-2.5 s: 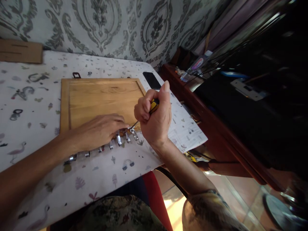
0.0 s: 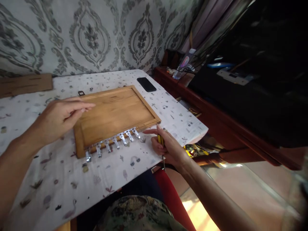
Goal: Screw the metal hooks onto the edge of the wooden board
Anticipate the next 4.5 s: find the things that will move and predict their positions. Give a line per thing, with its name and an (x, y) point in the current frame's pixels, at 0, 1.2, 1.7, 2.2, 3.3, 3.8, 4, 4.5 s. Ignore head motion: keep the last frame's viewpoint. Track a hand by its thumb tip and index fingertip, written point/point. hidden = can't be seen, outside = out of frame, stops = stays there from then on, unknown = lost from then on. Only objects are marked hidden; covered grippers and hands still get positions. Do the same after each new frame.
yellow and black screwdriver: (162, 146) (164, 158) (154, 151) (153, 163) (169, 150) (167, 142) (165, 141) (162, 139)
silver metal hook: hidden (41, 113) (102, 146) (128, 165) (150, 142) (150, 133) (146, 131) (144, 131)
left hand: (80, 107)/(90, 107) (43, 117)/(55, 112) (101, 142)/(104, 139) unknown
right hand: (152, 124)/(146, 135) (154, 131)/(152, 136) (134, 149)/(133, 145) (128, 171)/(132, 169) (149, 151)/(152, 153) (149, 134)/(149, 139) (146, 135)/(147, 138) (143, 135)/(145, 135)

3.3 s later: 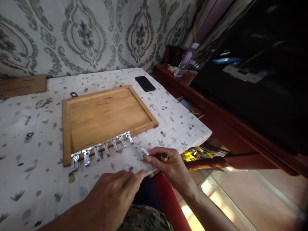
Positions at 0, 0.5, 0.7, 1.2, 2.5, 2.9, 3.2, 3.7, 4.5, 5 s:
yellow and black screwdriver: (164, 158) (162, 149) (160, 148) (157, 145) (154, 141) (155, 141) (154, 141) (154, 141) (169, 128) (152, 116)
silver metal hook: (142, 150) (142, 139) (138, 137) (137, 136) stops
left hand: (131, 183)/(147, 175) (127, 177)/(144, 163) (128, 182)/(147, 164) (134, 179)/(151, 164) (119, 125)/(132, 132) (121, 126)/(132, 133) (123, 128)/(132, 135) (122, 128)/(130, 137) (123, 128)/(130, 137) (123, 131)/(128, 140)
right hand: (140, 160)/(145, 161) (141, 141)/(143, 145) (139, 141)/(141, 143) (136, 141)/(139, 139) (133, 139)/(138, 139) (133, 138)/(138, 140) (133, 139)/(137, 141) (133, 139)/(137, 142) (167, 99)/(181, 122) (158, 81)/(163, 113)

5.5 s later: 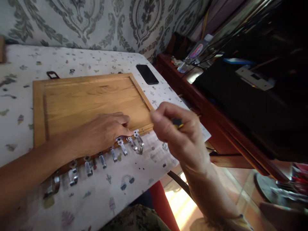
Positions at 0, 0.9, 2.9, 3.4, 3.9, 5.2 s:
yellow and black screwdriver: (174, 123) (157, 145) (163, 120) (160, 123) hidden (161, 124)
right hand: (144, 113)/(158, 131) (140, 142)/(143, 150) (159, 83)/(164, 122) (155, 85)/(162, 120) unknown

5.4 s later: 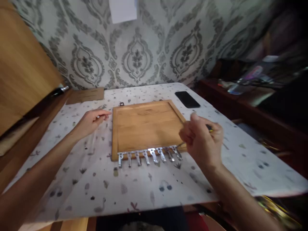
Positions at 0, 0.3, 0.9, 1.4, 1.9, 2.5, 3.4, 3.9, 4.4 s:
yellow and black screwdriver: (196, 135) (194, 133) (196, 134) (198, 138) (201, 138) (206, 138) (210, 138) stops
left hand: (105, 116)/(110, 116) (90, 115)/(96, 114) (103, 116)/(105, 119) (101, 118)/(102, 118) (113, 122)/(114, 120) (165, 135)/(163, 137) (173, 145)/(173, 148) (177, 148)/(175, 150) unknown
right hand: (187, 111)/(199, 136) (186, 111)/(199, 136) (189, 112)/(201, 136) (193, 113)/(198, 136) (197, 113)/(200, 138) (198, 115)/(200, 139) (205, 113)/(209, 141) stops

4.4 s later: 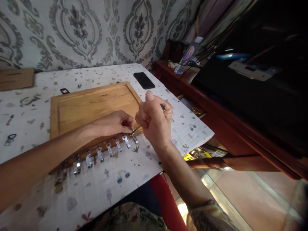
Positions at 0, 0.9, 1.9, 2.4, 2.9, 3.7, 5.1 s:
yellow and black screwdriver: (151, 117) (144, 122) (148, 120) (143, 119) (144, 119) (142, 118) (137, 113)
right hand: (142, 87)/(154, 118) (140, 88)/(157, 115) (138, 86)/(153, 115) (133, 88)/(151, 117) (141, 76)/(159, 113) (142, 80)/(151, 110) (139, 104)/(141, 97)

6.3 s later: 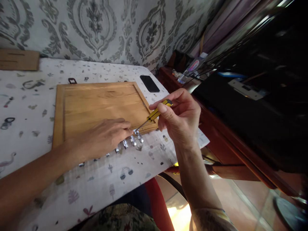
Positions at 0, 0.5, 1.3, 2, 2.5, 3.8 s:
yellow and black screwdriver: (155, 114) (163, 112) (155, 114) (155, 115) (154, 115) (151, 113)
left hand: (124, 134)/(128, 142) (126, 135)/(131, 139) (126, 136)/(131, 139) (125, 137)/(134, 135) (124, 135)/(131, 138) (61, 121)/(82, 120)
right hand: (157, 104)/(162, 103) (172, 99)/(169, 97) (160, 104)/(158, 101) (158, 105)/(156, 104) (155, 105)/(154, 103) (150, 104)/(151, 105)

